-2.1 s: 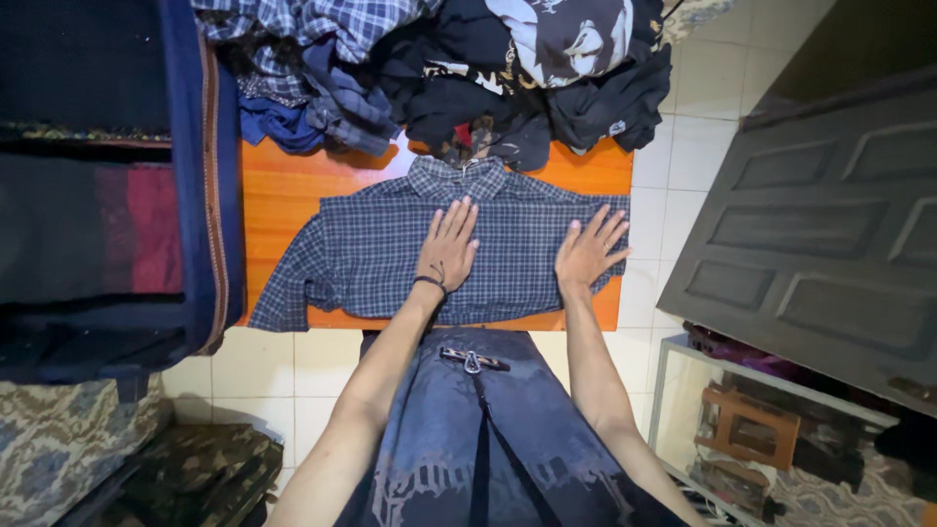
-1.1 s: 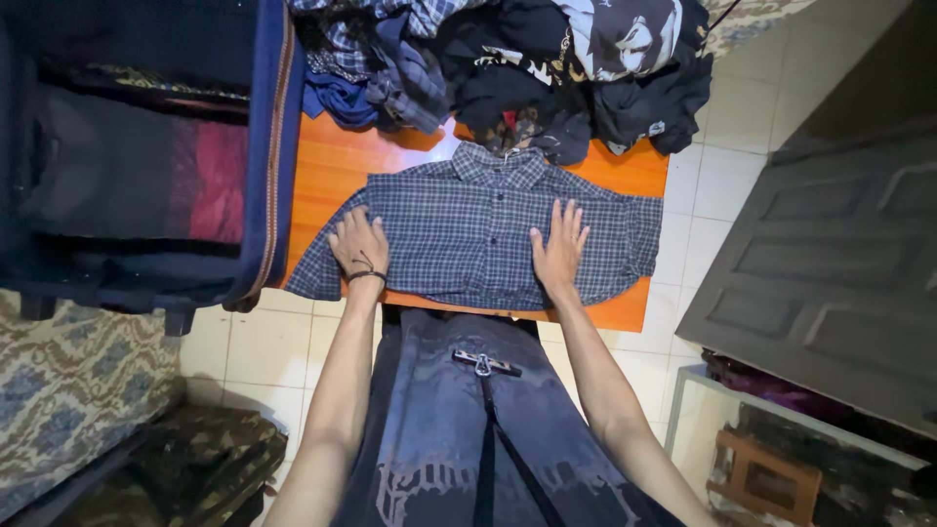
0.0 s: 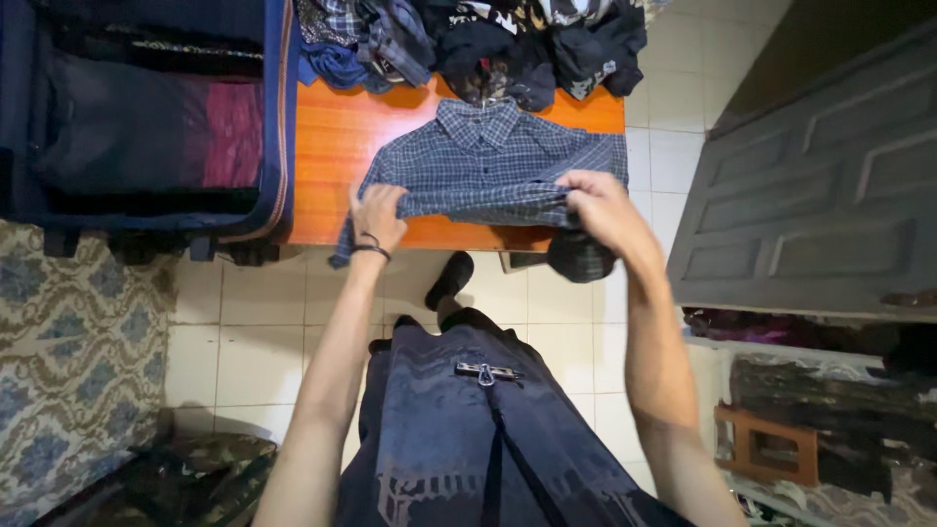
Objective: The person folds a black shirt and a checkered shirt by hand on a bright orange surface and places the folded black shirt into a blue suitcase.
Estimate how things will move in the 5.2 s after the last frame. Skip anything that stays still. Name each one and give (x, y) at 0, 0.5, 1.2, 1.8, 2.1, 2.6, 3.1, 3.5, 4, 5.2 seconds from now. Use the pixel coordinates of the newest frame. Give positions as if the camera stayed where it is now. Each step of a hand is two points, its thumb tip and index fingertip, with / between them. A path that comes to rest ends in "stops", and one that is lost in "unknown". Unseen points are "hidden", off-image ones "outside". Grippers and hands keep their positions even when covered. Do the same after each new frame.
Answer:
dark blue checkered shirt: (490, 176) (513, 179) (475, 206) (486, 223) (481, 230) (457, 248) (485, 215) (516, 191) (545, 146) (511, 144)
left hand: (397, 214)/(407, 194) (379, 116)/(380, 111) (366, 177)/(372, 156) (406, 237)/(412, 209) (407, 225)/(409, 201) (397, 196)/(402, 188) (388, 194)/(382, 177) (361, 144)/(363, 118) (357, 70)/(350, 50) (362, 42)/(372, 14)
right hand: (570, 202)/(554, 200) (653, 155)/(640, 151) (599, 158)/(600, 151) (557, 217)/(572, 204) (547, 235)/(556, 238) (526, 248)/(541, 262) (652, 195)/(641, 195) (721, 163)/(713, 148) (817, 114)/(812, 89) (699, 103)/(704, 91)

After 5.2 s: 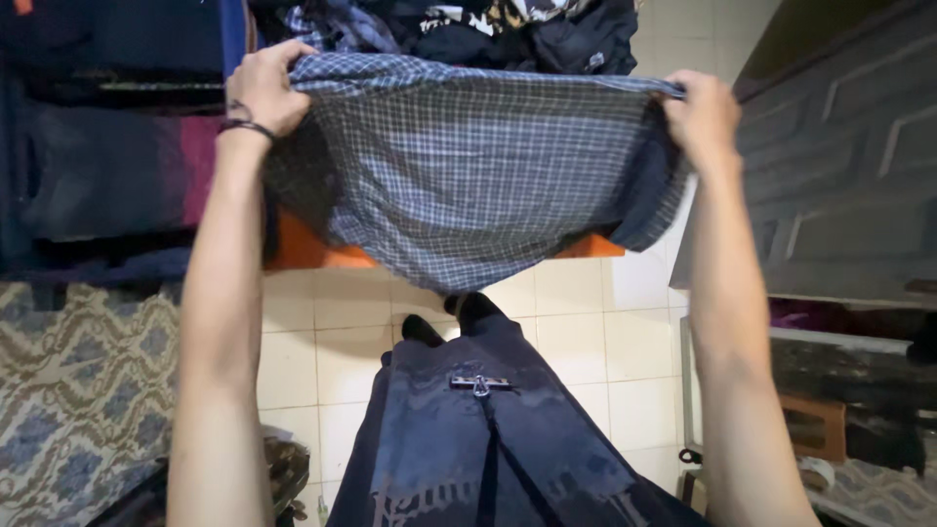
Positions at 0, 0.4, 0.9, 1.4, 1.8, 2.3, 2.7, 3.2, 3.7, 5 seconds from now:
dark blue checkered shirt: (476, 164) (467, 178) (468, 180) (463, 173) (463, 170) (463, 172) (464, 181) (473, 200) (470, 203) (464, 208)
left hand: (305, 85)/(311, 54) (381, 186)/(355, 151) (403, 272)/(389, 264) (362, 164)/(364, 165) (404, 217)/(361, 206) (406, 225)/(361, 208) (353, 271)/(356, 252) (373, 292)/(360, 292) (356, 293)/(344, 296) (291, 86)/(293, 74)
right hand: (667, 98)/(671, 85) (538, 185)/(558, 159) (529, 267)/(534, 250) (551, 173)/(556, 170) (536, 219)/(564, 187) (530, 210)/(554, 197) (619, 209)/(619, 193) (558, 280)/(560, 255) (492, 276)/(508, 243) (481, 285)/(508, 246)

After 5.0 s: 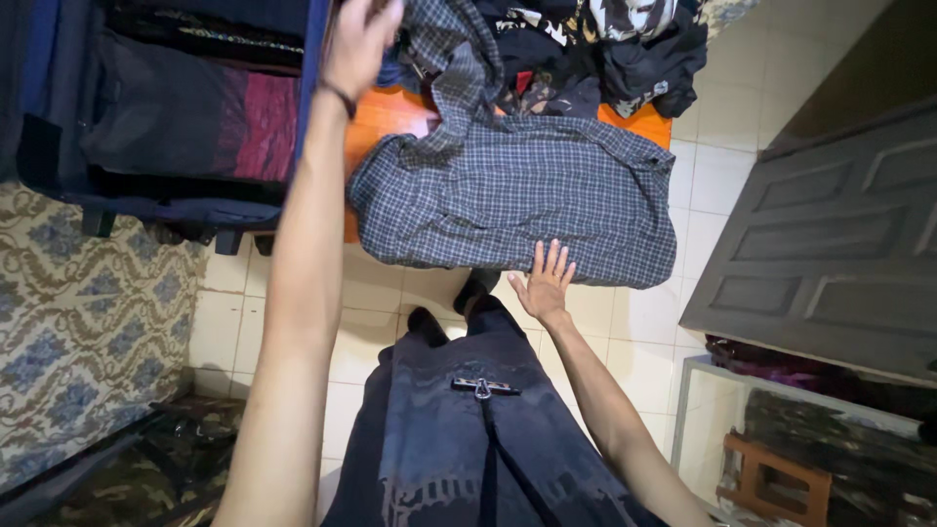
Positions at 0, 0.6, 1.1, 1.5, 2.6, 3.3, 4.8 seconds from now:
dark blue checkered shirt: (512, 193) (509, 193) (498, 190) (498, 190) (505, 179) (510, 193) (491, 203)
left hand: (386, 31)/(389, 20) (355, 181)/(337, 176) (413, 208)/(399, 183) (438, 211)/(422, 178) (636, 212)/(673, 204) (632, 222)/(642, 218) (651, 237)/(657, 231)
right hand: (509, 273)/(543, 241) (505, 276)/(538, 241) (507, 260)/(534, 232) (509, 263)/(529, 235) (648, 243)/(659, 232) (669, 247)/(686, 253) (677, 237)/(676, 240)

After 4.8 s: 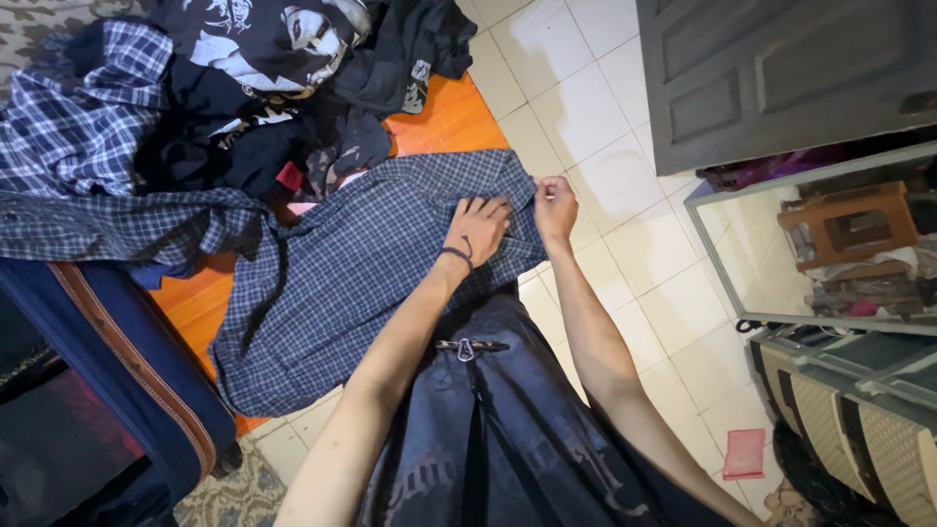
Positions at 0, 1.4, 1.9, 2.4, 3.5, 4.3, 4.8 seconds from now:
dark blue checkered shirt: (373, 271) (378, 265) (378, 264) (379, 253) stops
left hand: (505, 224)/(508, 211) (424, 261)/(408, 231) (424, 261)/(409, 231) (417, 280)/(401, 248) (293, 359)/(256, 349) (323, 326)/(295, 307) (331, 342)/(293, 320)
right hand: (541, 184)/(544, 185) (528, 160)/(540, 155) (542, 173)/(547, 169) (454, 242)/(458, 206) (456, 239)/(459, 201) (379, 295)/(370, 262) (438, 256)/(439, 222)

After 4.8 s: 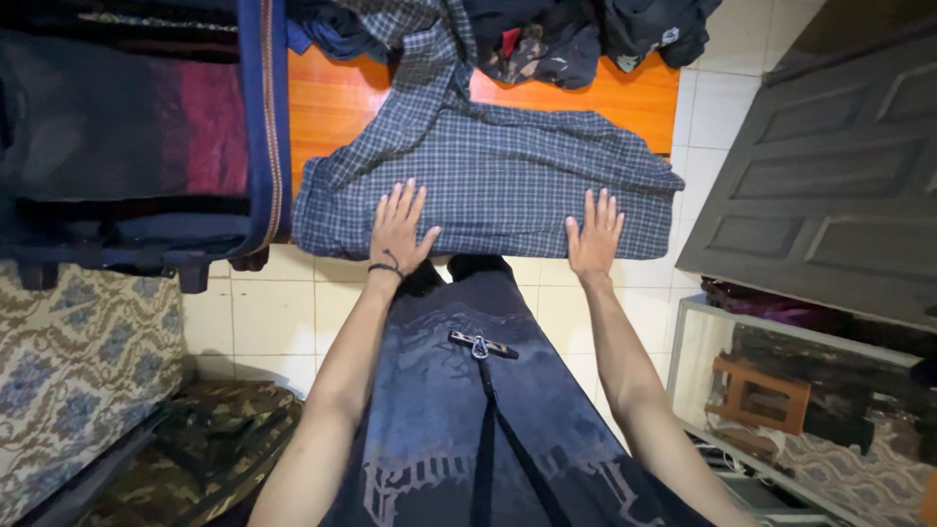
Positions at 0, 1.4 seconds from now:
dark blue checkered shirt: (483, 179) (462, 215)
left hand: (438, 230)/(422, 188) (627, 146)/(627, 140)
right hand: (571, 220)/(592, 193) (619, 208)/(651, 191)

